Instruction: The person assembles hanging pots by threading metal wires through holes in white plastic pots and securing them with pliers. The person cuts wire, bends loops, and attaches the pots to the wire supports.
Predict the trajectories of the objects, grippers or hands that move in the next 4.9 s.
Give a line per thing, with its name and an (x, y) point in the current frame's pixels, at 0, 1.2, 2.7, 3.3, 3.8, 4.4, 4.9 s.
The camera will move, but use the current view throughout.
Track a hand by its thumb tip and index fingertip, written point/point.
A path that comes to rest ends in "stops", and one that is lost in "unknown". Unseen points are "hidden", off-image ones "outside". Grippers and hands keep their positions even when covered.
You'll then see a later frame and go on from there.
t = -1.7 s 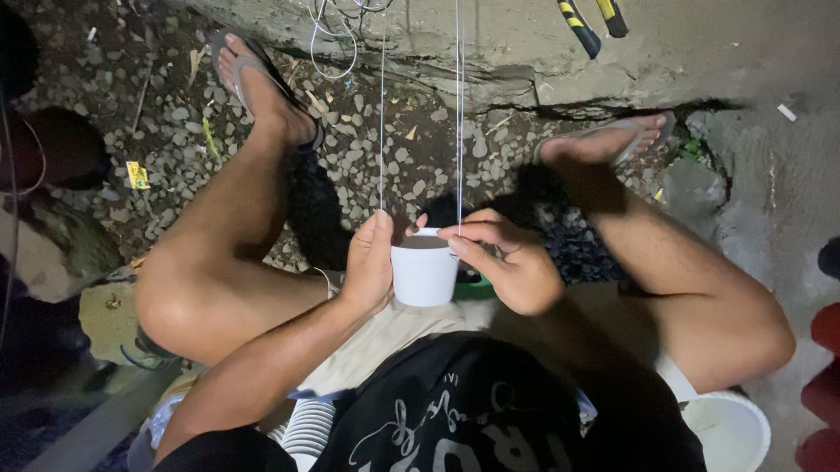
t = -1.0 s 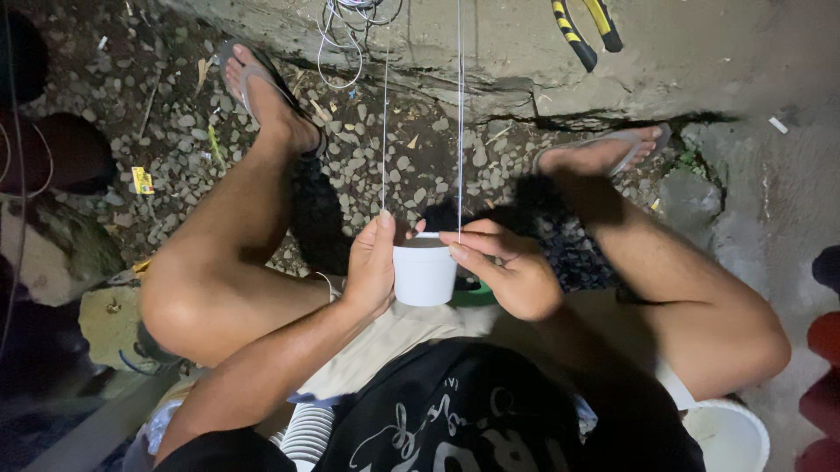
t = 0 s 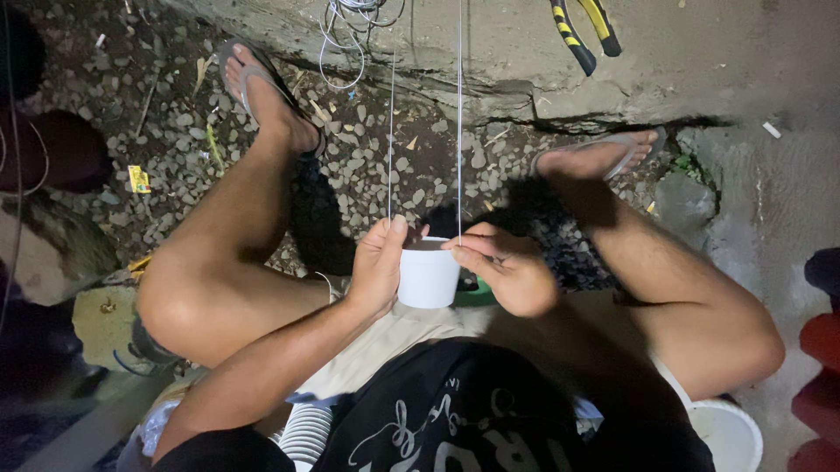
white plastic pot: (428, 274) (427, 271) (437, 267) (436, 258) stops
left hand: (399, 220)/(410, 238) (399, 222)/(410, 240) (435, 254)/(437, 249) (433, 254)/(433, 247) (431, 251)/(432, 245) stops
right hand: (456, 255)/(451, 246) (458, 255)/(462, 256) (454, 246)/(461, 243) (458, 249)/(465, 244) (461, 242)/(462, 228) (467, 244)/(467, 246) (459, 245)/(462, 236)

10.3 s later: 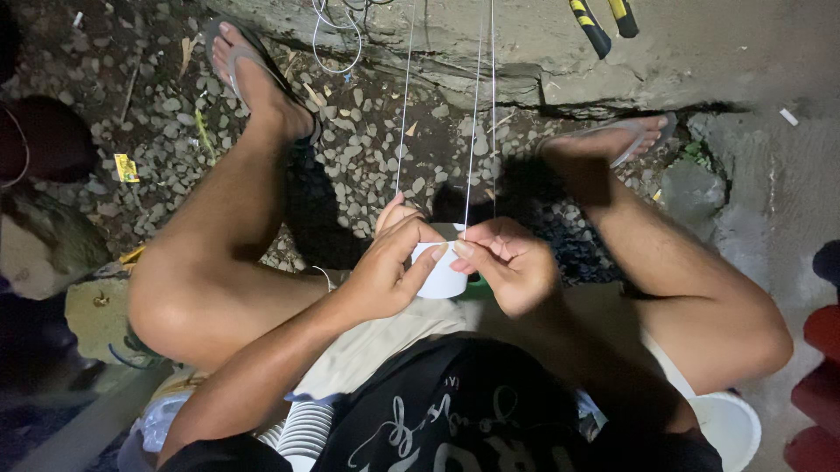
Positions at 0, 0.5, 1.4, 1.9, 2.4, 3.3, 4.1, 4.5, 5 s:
three-strand wire hanger: (475, 111) (472, 112) (457, 106) (452, 104) (452, 105) (451, 111) (489, 112) (475, 118) (453, 122)
left hand: (436, 253)/(437, 249) (439, 256)/(441, 247) (440, 254)/(444, 248) (441, 253)/(442, 246) (441, 252)/(441, 248) (439, 249)/(440, 246) (423, 280)/(423, 270) (430, 275)/(426, 253) (433, 271)/(431, 254)
right hand: (467, 248)/(465, 240) (466, 247)/(466, 239) (462, 246)/(461, 239) (461, 245)/(462, 239) (459, 245)/(459, 240) (457, 242)/(460, 238) (499, 240)/(490, 231) (485, 265)/(487, 246) (458, 262)/(457, 255)

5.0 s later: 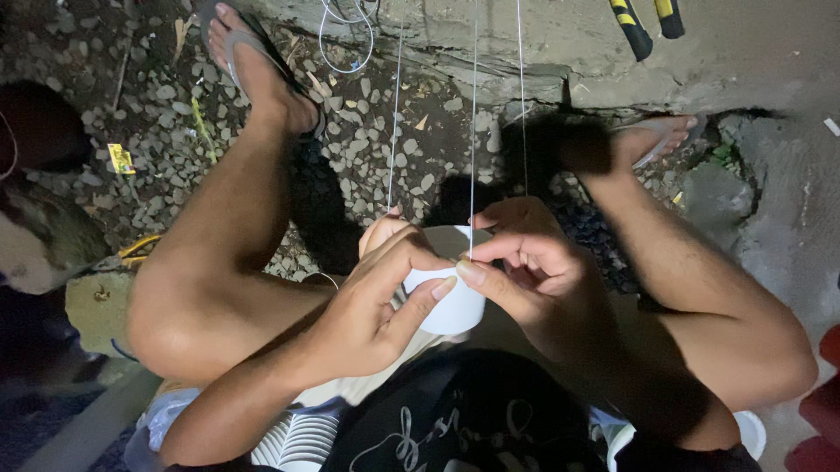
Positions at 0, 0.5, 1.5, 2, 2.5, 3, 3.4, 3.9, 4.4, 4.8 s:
white plastic pot: (448, 282) (445, 285) (437, 286) (425, 278) (443, 285) (466, 302) (463, 295) stops
three-strand wire hanger: (474, 125) (475, 128) (466, 122) (434, 109) (421, 108) (468, 124) (477, 119) stops
left hand: (447, 290)/(445, 272) (448, 287)/(446, 270) (456, 292)/(441, 267) (438, 285)/(395, 220) (430, 285)/(425, 225) (453, 298)/(397, 222) (466, 286)/(473, 268) (451, 269)/(439, 272) (453, 274)/(439, 276) (454, 274)/(440, 276)
right hand: (472, 277)/(471, 269) (469, 274)/(475, 263) (451, 259)/(462, 252) (497, 241)/(516, 225) (536, 213)/(516, 219) (508, 237)/(499, 238) (493, 232)/(485, 231) (485, 254)/(481, 247) (480, 257)/(475, 247) (476, 258)/(481, 259)

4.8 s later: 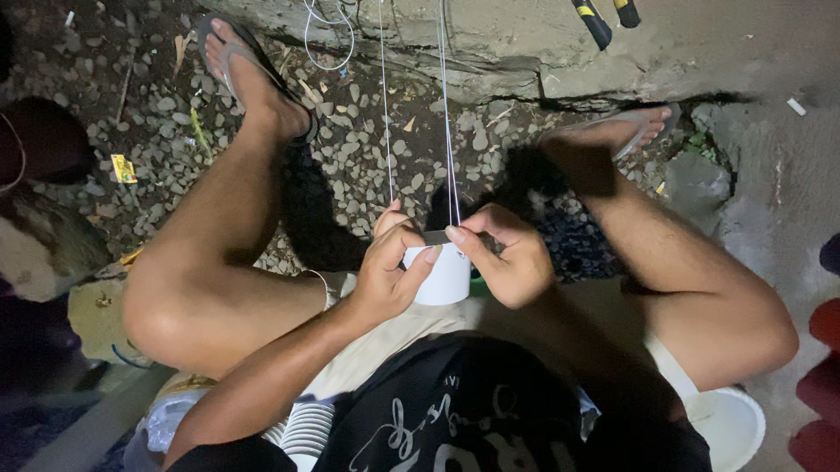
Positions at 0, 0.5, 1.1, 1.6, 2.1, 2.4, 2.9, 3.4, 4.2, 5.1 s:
white plastic pot: (440, 270) (440, 274) (439, 274) (440, 276) (445, 273) (446, 274) (447, 272) (446, 270) (450, 266) (460, 265)
three-strand wire hanger: (448, 111) (438, 117) (439, 115) (436, 114) (440, 115) (437, 112) (444, 107) (451, 103) (453, 75) (501, 18)
left hand: (436, 253)/(423, 254) (432, 252)/(420, 259) (436, 254)/(421, 261) (438, 254)/(425, 263) (439, 251)/(434, 259) (437, 250)/(435, 258) (436, 250)/(434, 258) (438, 258)/(440, 244) (441, 258)/(459, 242) (476, 300)/(476, 243)
right hand: (455, 237)/(460, 237) (446, 240)/(453, 238) (452, 254)/(449, 249) (452, 255)/(450, 251) (455, 250)/(456, 247) (451, 252)/(457, 246) (449, 247)/(459, 243) (449, 283)/(463, 229) (457, 281)/(468, 226) (501, 260)/(479, 203)

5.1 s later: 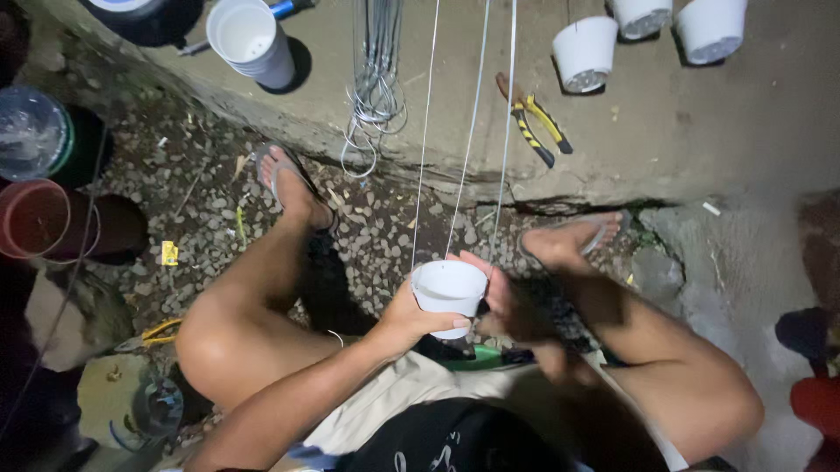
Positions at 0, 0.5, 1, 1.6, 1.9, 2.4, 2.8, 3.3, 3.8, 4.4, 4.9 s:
white plastic pot: (448, 296) (462, 278) (460, 273) (460, 274) (458, 272) (442, 263) (429, 249) (421, 244) (432, 265) (437, 273) (441, 272)
three-strand wire hanger: (472, 131) (474, 117) (481, 97) (508, 104) (498, 110) (428, 70) (388, 42) (384, 41) (427, 63) (487, 95) (487, 85)
yellow and black pliers: (528, 113) (528, 113) (528, 113) (528, 113) (528, 113) (528, 113) (509, 107) (523, 107) (533, 178) (501, 222) (500, 223)
left hand: (460, 323)/(460, 282) (467, 330)/(453, 239) (469, 332)/(452, 230) (459, 324)/(445, 225) (458, 321)/(445, 229) (449, 312)/(433, 228) (448, 304)/(419, 213) (441, 302)/(410, 210) (438, 313)/(421, 228) (441, 322)/(425, 233) (437, 316)/(423, 228)
right hand: (479, 291)/(463, 253) (496, 91)/(510, 31) (489, 45)/outside (461, 199)/(458, 198) (454, 191)/(449, 197) (505, 140)/(500, 129) (490, 145)/(520, 112) (517, 126)/(534, 131) (568, 209)/(553, 172) (553, 252)/(531, 197) (555, 256)/(525, 202)

